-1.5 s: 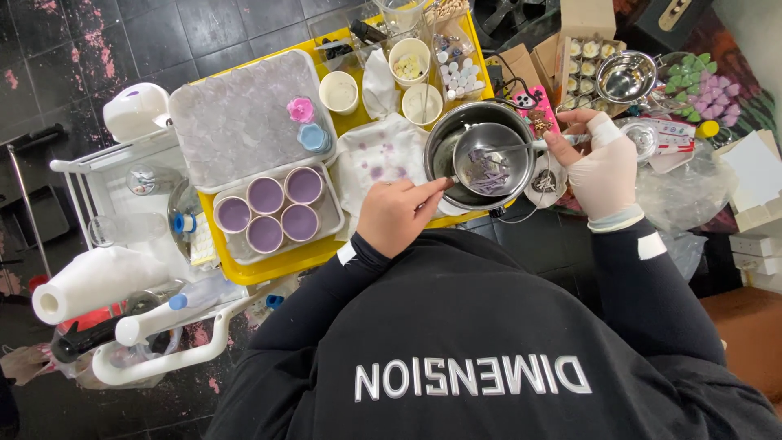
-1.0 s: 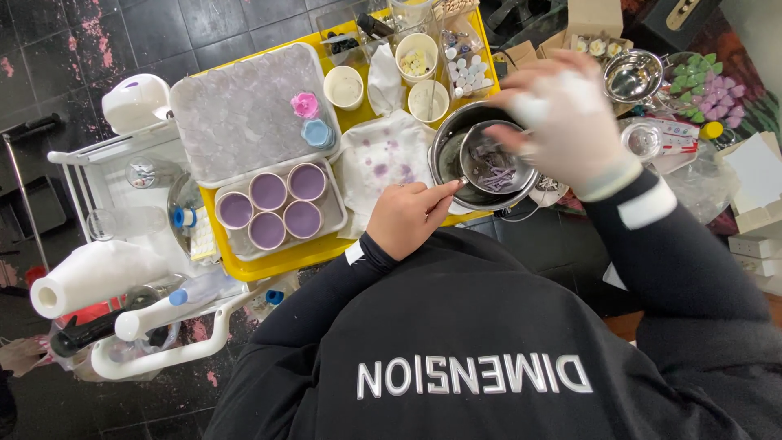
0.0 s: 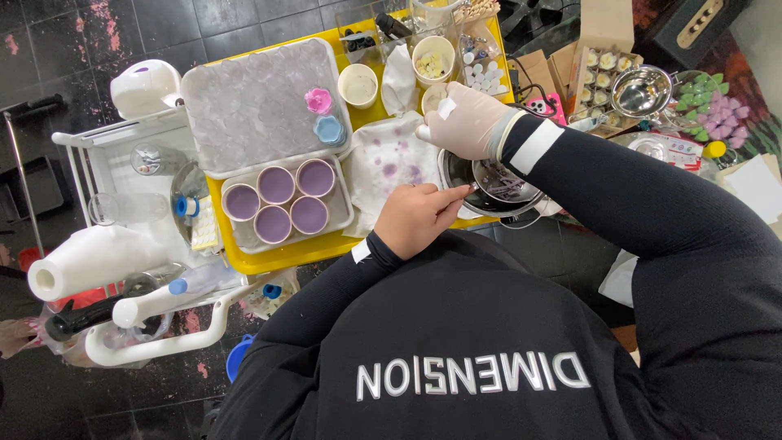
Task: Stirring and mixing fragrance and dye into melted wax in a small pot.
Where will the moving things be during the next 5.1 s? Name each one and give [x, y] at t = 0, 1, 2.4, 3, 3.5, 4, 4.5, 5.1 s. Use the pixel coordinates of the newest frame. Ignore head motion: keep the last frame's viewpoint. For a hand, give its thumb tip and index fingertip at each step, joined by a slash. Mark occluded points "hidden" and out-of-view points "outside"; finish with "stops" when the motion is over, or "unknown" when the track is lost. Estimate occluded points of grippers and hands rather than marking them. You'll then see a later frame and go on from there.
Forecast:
left hand: [459, 203]/[468, 190] [457, 203]/[467, 191] [456, 205]/[467, 189] [457, 206]/[466, 191] [457, 206]/[466, 192] [457, 206]/[467, 191] [455, 205]/[467, 189] [454, 196]/[435, 197]
right hand: [448, 136]/[437, 130] [470, 130]/[459, 124] [474, 149]/[450, 125] [454, 142]/[427, 137] [458, 155]/[451, 145] [506, 163]/[511, 157] [512, 187]/[508, 161] [533, 170]/[544, 158]

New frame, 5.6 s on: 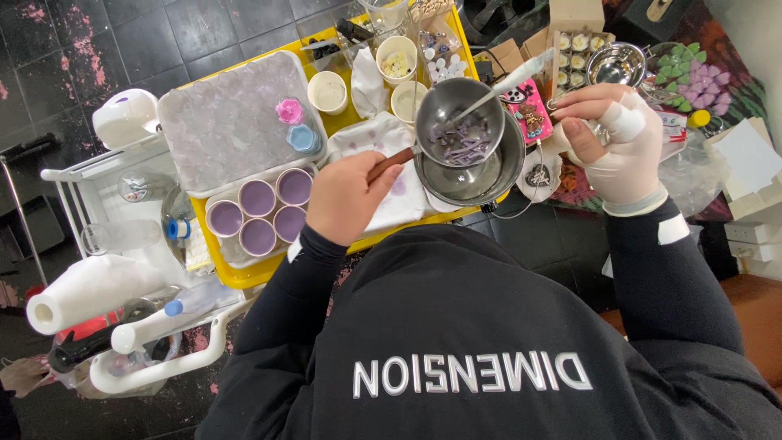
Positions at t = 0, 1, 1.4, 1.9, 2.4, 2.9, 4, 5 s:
small steel melting pot with wooden handle: [458, 123] [405, 128] [390, 133] [389, 138] [418, 119] [451, 126] [381, 98] [383, 108]
metal stirring spoon with pale handle: [491, 94] [435, 102] [418, 102] [418, 108] [450, 87] [490, 99] [407, 62] [407, 72]
left hand: [399, 171]/[387, 172] [343, 171]/[335, 166] [333, 180]/[327, 178] [334, 186]/[328, 180] [360, 169]/[353, 167] [391, 172]/[381, 166] [333, 161]/[325, 158] [334, 166]/[326, 161]
right hand: [562, 118]/[566, 122] [476, 154]/[473, 140] [457, 143]/[455, 143] [465, 142]/[464, 143] [489, 145]/[477, 139] [480, 149]/[461, 132] [458, 165]/[451, 143] [443, 133]/[423, 141]

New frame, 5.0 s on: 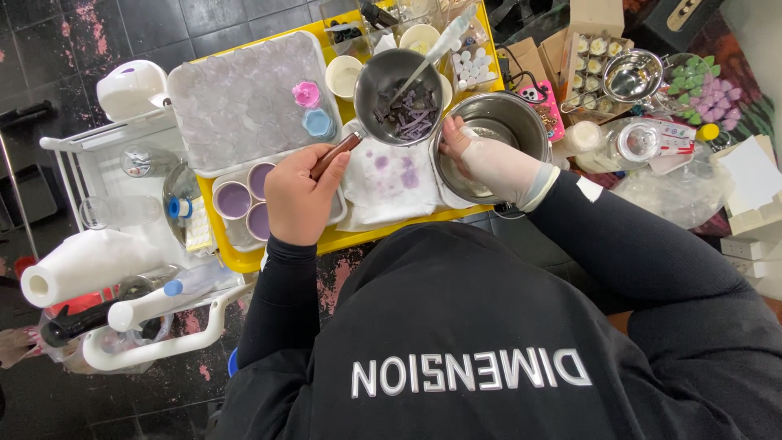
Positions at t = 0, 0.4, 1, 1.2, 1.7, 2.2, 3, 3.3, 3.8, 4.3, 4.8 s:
small steel melting pot with wooden handle: [398, 98] [403, 97] [409, 106] [404, 106] [398, 106] [402, 106] [407, 106] [401, 105] [418, 103] [478, 117] [477, 127]
metal stirring spoon with pale handle: [428, 61] [434, 60] [441, 69] [436, 69] [429, 70] [434, 71] [438, 73] [432, 73] [450, 69] [514, 91] [512, 99]
left hand: [344, 154]/[336, 149] [348, 155]/[340, 149] [353, 158]/[345, 154] [352, 159]/[344, 155] [347, 160]/[340, 154] [350, 160]/[342, 154] [351, 158]/[344, 154] [347, 161]/[341, 155] [359, 160]/[350, 151] [409, 165]/[399, 156] [407, 166]/[401, 163]
right hand: [455, 129]/[433, 136] [456, 129]/[435, 136] [458, 115]/[466, 132] [452, 113]/[459, 144] [470, 101]/[444, 143] [466, 103]/[449, 149] [452, 125]/[437, 166] [460, 119]/[441, 156] [548, 135]/[523, 145] [491, 189]/[494, 163] [520, 208]/[495, 177]

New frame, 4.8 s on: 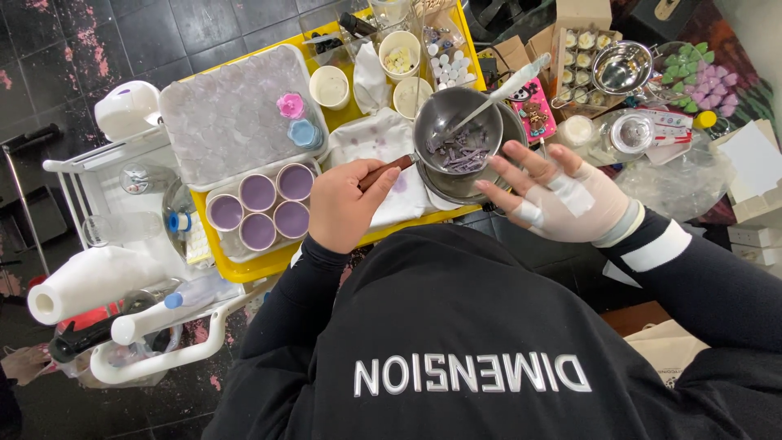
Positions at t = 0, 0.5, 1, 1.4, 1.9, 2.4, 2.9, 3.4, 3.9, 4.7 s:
small steel melting pot with wooden handle: [457, 131] [463, 153] [456, 157] [451, 155] [461, 149] stops
metal stirring spoon with pale handle: [491, 100] [495, 129] [485, 137] [480, 135] [495, 137] stops
crumpled white tissue: [369, 78] [369, 78] [369, 78] [369, 78] [369, 78] [366, 62] [359, 46] [377, 110] [403, 204] [402, 214]
left hand: [393, 172]/[388, 168] [402, 185]/[396, 172] [402, 179]/[391, 172] [396, 174]/[387, 164] [388, 166]/[377, 148] [370, 79]/[369, 62] [357, 72]/[348, 48] [392, 164]/[379, 130] [419, 194]/[414, 175] [414, 202]/[431, 184]
right hand: [510, 207]/[482, 177] [609, 147]/[570, 128] [560, 148]/[528, 142] [548, 154]/[519, 150] [555, 155]/[533, 146] [556, 169]/[535, 163] [559, 174]/[536, 166] [475, 196]/[467, 148] [435, 181]/[436, 177] [439, 205]/[427, 205]

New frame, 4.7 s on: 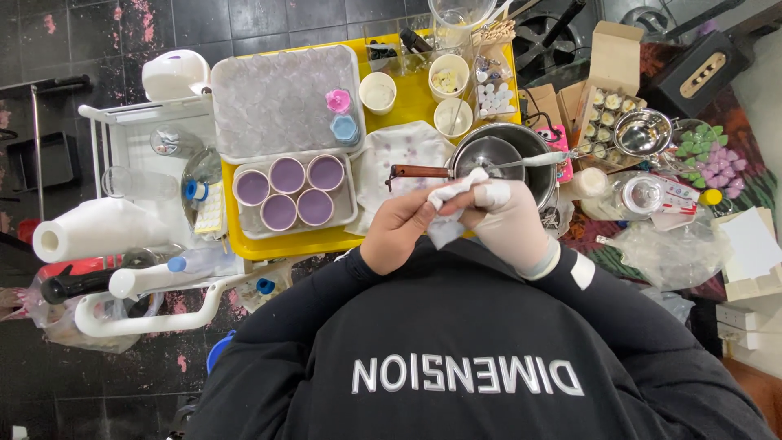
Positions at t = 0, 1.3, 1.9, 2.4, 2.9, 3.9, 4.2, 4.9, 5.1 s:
small steel melting pot with wooden handle: [487, 164] [487, 164] [487, 164] [487, 164] [487, 164] [487, 164] [487, 164] [514, 188] [520, 192]
metal stirring spoon with pale handle: [522, 163] [522, 163] [522, 163] [522, 163] [522, 163] [522, 163] [522, 163] [536, 182] [539, 182]
crumpled white tissue: [451, 202] [439, 200] [447, 221] [451, 221] [438, 218] [419, 97] [414, 112] stops
left hand: [434, 207]/[452, 193] [432, 209]/[417, 180] [428, 227]/[439, 210] [435, 236]/[438, 218] [435, 222]/[433, 212] [432, 116]/[426, 108] [434, 138]/[435, 143] [460, 196]/[443, 185] [467, 198]/[451, 188]
right hand: [457, 215]/[446, 211] [468, 207]/[454, 183] [460, 227]/[479, 215] [465, 239]/[453, 197] [461, 215]/[463, 208] [581, 218]/[596, 204] [573, 187]/[613, 162] [555, 178]/[563, 173] [552, 176]/[544, 168]

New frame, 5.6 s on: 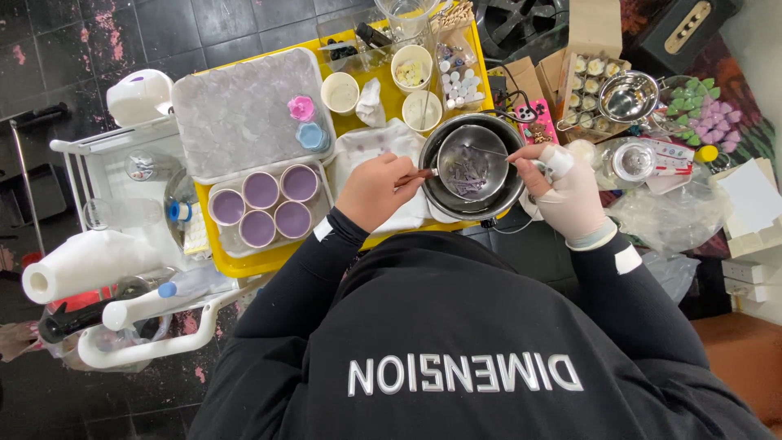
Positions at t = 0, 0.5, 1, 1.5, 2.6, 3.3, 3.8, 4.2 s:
metal stirring spoon with pale handle: [506, 156] [508, 156] [483, 183] [483, 189] [497, 177] [497, 196] [488, 198] [497, 191]
right hand: [518, 163]/[515, 160] [522, 166]/[520, 164] [489, 191]/[488, 184] [489, 197]/[490, 192] [497, 187]/[506, 185] [498, 212]/[507, 216] [485, 218]/[495, 218] [498, 204]/[518, 212]

